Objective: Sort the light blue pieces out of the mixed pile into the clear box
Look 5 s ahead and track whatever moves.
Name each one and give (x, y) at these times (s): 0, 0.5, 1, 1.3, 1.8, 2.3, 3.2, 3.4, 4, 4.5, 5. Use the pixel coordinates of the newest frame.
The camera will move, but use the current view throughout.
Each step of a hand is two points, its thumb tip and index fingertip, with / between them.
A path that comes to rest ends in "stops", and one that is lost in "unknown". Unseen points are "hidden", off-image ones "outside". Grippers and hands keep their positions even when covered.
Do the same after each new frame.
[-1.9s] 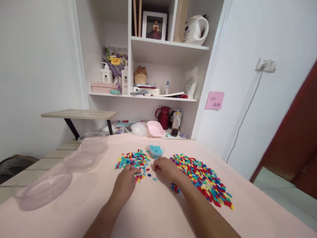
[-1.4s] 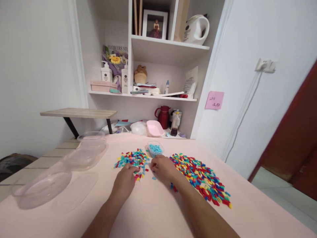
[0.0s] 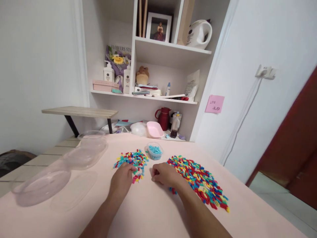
light blue piece: (153, 178) (152, 156) (156, 136) hidden hidden hidden hidden hidden hidden hidden hidden
left hand: (128, 172)/(136, 172) (122, 170)/(131, 169) (124, 171)/(131, 170) (125, 172)/(132, 171) (131, 167)/(137, 167) (130, 159)/(135, 160) (124, 159)/(129, 159) stops
right hand: (154, 182)/(154, 180) (153, 156)/(152, 161) (158, 135)/(153, 140) (142, 166)/(139, 170) (146, 176)/(138, 176) (146, 168)/(144, 168) (159, 143)/(156, 144) (147, 164)/(143, 163) (150, 169)/(144, 169) (152, 173)/(143, 168) (153, 172)/(149, 174)

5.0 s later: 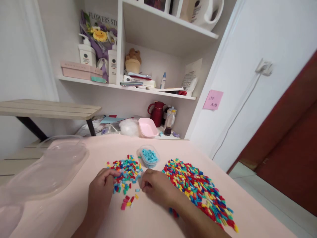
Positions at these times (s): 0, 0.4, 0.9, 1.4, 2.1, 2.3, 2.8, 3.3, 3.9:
light blue piece: (141, 182) (155, 151) hidden hidden hidden hidden hidden hidden hidden
left hand: (112, 177)/(118, 176) (111, 177)/(118, 176) (111, 177)/(119, 177) (111, 177)/(119, 178) (92, 175)/(101, 169) (96, 173)/(105, 166) (125, 185)/(132, 173) (124, 180)/(129, 169) (118, 174)/(123, 170)
right hand: (149, 189)/(143, 193) (158, 153)/(154, 153) (165, 164)/(153, 164) (154, 155)/(145, 154) (142, 174)/(137, 172) (144, 181)/(138, 179) (149, 183)/(142, 178) (146, 189)/(138, 187) (143, 189)/(139, 191)

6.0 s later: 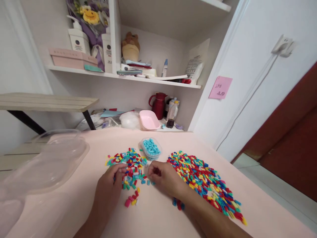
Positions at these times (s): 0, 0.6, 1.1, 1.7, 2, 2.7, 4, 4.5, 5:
right hand: (153, 176)/(149, 179) (155, 170)/(151, 170) (165, 157)/(158, 155) (163, 162)/(161, 163) (163, 155)/(161, 155) (147, 186)/(148, 180) (148, 175)/(139, 170) (153, 169)/(149, 170) (152, 171)/(143, 171)

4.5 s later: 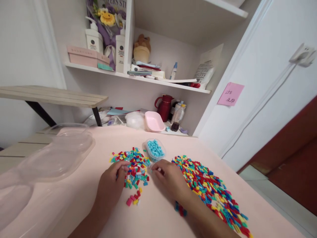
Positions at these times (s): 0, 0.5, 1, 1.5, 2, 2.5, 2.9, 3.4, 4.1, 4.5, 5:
light blue piece: hidden hidden (146, 187) (147, 182) (159, 156) hidden hidden hidden hidden hidden hidden
right hand: (156, 170)/(152, 171) (155, 172)/(147, 171) (153, 178)/(146, 181) (153, 183)/(144, 183) (164, 160)/(158, 157) (147, 178)/(142, 175) (150, 172)/(147, 173) (160, 155)/(158, 147) (146, 189)/(140, 172) (150, 187)/(143, 186) (146, 182)/(138, 172)

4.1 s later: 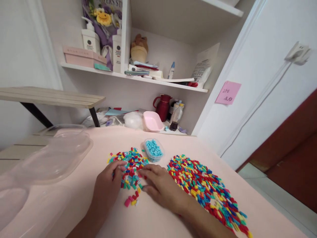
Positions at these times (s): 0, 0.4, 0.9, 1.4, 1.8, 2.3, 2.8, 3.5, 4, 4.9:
light blue piece: hidden hidden hidden (143, 187) (143, 187) (143, 187) (143, 187) (143, 187) (144, 188) (158, 153)
right hand: (145, 189)/(138, 172) (149, 187)/(141, 187) (144, 182)/(136, 172) (156, 184)/(146, 181) (150, 178)/(141, 173) (153, 182)/(143, 176) (149, 179)/(142, 176) (162, 155)/(158, 144) (146, 191)/(143, 187) (162, 156)/(157, 155)

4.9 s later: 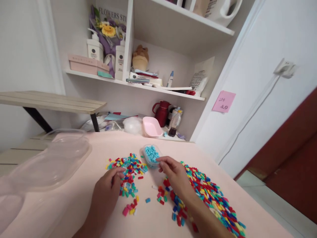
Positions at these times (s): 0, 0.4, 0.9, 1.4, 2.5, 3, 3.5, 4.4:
left hand: (119, 174)/(124, 171) (105, 173)/(114, 167) (104, 174)/(111, 168) (105, 175)/(112, 172) (102, 176)/(108, 171) (120, 184)/(130, 184) (127, 195)/(142, 193) (116, 178)/(125, 177)
right hand: (161, 163)/(156, 162) (139, 192)/(130, 191) (146, 182)/(144, 186) (166, 154)/(161, 153) (145, 191)/(137, 182) (150, 191)/(143, 187) (151, 190)/(146, 188) (161, 166)/(155, 165)

